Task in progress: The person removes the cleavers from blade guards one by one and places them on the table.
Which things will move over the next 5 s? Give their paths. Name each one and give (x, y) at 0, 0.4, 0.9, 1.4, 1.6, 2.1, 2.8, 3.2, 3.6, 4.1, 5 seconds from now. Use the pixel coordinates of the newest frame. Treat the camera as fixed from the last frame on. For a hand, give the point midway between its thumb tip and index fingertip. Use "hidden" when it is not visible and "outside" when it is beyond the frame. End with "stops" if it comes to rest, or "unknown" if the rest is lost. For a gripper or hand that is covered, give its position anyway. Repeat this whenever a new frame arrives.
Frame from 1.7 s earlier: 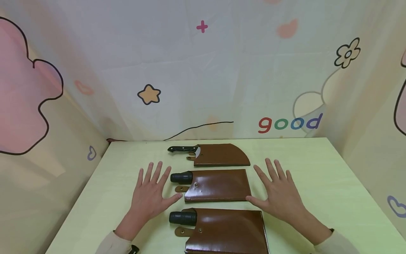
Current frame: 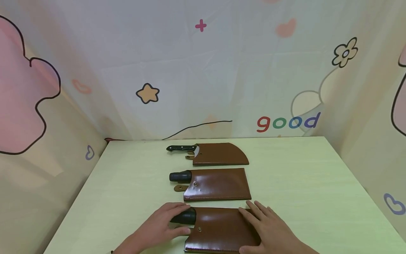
rectangular brown leather blade guard: (225, 230) (225, 230) (224, 231) (224, 232) (223, 231) (222, 228) (219, 225) (220, 226) (223, 224) (224, 223) (232, 223)
left hand: (194, 211) (196, 212) (195, 212) (193, 215) (193, 213) (192, 211) (190, 207) (191, 208) (189, 206) (189, 205) (180, 204)
right hand: (239, 220) (238, 223) (240, 224) (240, 225) (241, 222) (240, 219) (238, 218) (239, 218) (241, 217) (243, 217) (250, 216)

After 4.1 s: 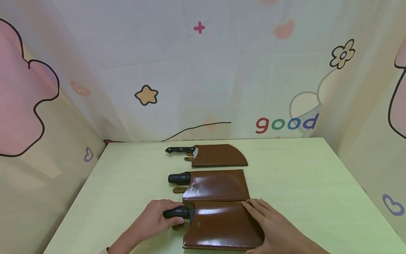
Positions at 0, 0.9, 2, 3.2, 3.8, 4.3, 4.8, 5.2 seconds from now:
black cleaver with ribbed handle: (182, 212) (184, 218) (179, 220) (174, 221) (163, 227) stops
rectangular brown leather blade guard: (223, 225) (231, 225) (240, 226) (258, 227) (272, 231) stops
left hand: (188, 207) (179, 206) (170, 205) (152, 204) (143, 210) stops
right hand: (242, 218) (249, 218) (258, 219) (274, 222) (288, 226) stops

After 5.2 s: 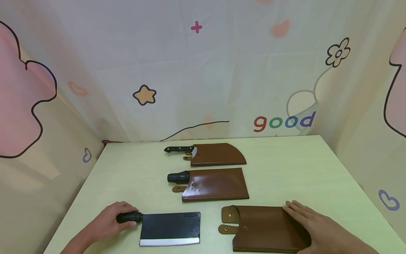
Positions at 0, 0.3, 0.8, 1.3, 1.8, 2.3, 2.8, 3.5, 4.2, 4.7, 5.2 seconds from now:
left hand: (146, 210) (151, 199) (167, 182) (184, 170) (190, 170) (191, 173) (189, 175) stops
right hand: (283, 222) (276, 210) (260, 193) (244, 179) (233, 175) (231, 178) stops

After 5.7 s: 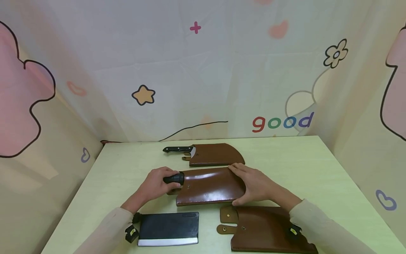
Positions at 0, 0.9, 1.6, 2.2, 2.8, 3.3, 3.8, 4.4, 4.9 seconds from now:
black cleaver with silver edge: (176, 179) (179, 180) (182, 183) (180, 183) (178, 184) (177, 184) (177, 185) (169, 187) (168, 190)
rectangular brown leather blade guard: (211, 186) (217, 188) (222, 187) (226, 186) (231, 186) (235, 186) (241, 184) (254, 182) (257, 184)
left hand: (184, 176) (180, 176) (176, 175) (172, 174) (168, 174) (163, 174) (158, 175) (150, 177) (149, 180)
right hand: (230, 180) (236, 181) (241, 180) (244, 180) (249, 180) (254, 181) (260, 180) (270, 180) (273, 181)

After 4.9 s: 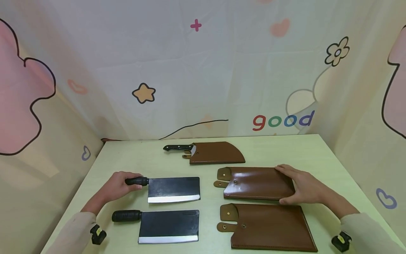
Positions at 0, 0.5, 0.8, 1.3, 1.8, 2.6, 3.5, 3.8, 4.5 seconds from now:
left hand: (149, 178) (151, 179) (151, 179) (155, 165) (169, 149) (179, 146) (180, 147) (180, 145) (181, 142)
right hand: (273, 179) (272, 180) (272, 180) (265, 167) (246, 154) (228, 150) (226, 152) (227, 151) (230, 148)

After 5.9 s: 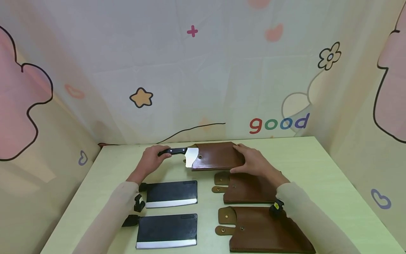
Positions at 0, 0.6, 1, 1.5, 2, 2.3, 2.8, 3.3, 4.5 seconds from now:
silver cleaver with riveted handle: (187, 154) (184, 156) (183, 157) (183, 157) (182, 157) (179, 157) (173, 158) (168, 162) (168, 166)
curved brown leather blade guard: (218, 156) (222, 156) (224, 156) (228, 156) (231, 155) (233, 154) (239, 153) (242, 155) (242, 157)
left hand: (176, 150) (170, 151) (165, 152) (163, 152) (159, 152) (155, 152) (148, 153) (144, 156) (146, 159)
right hand: (232, 156) (235, 157) (237, 156) (241, 156) (244, 154) (246, 153) (252, 152) (255, 154) (254, 155)

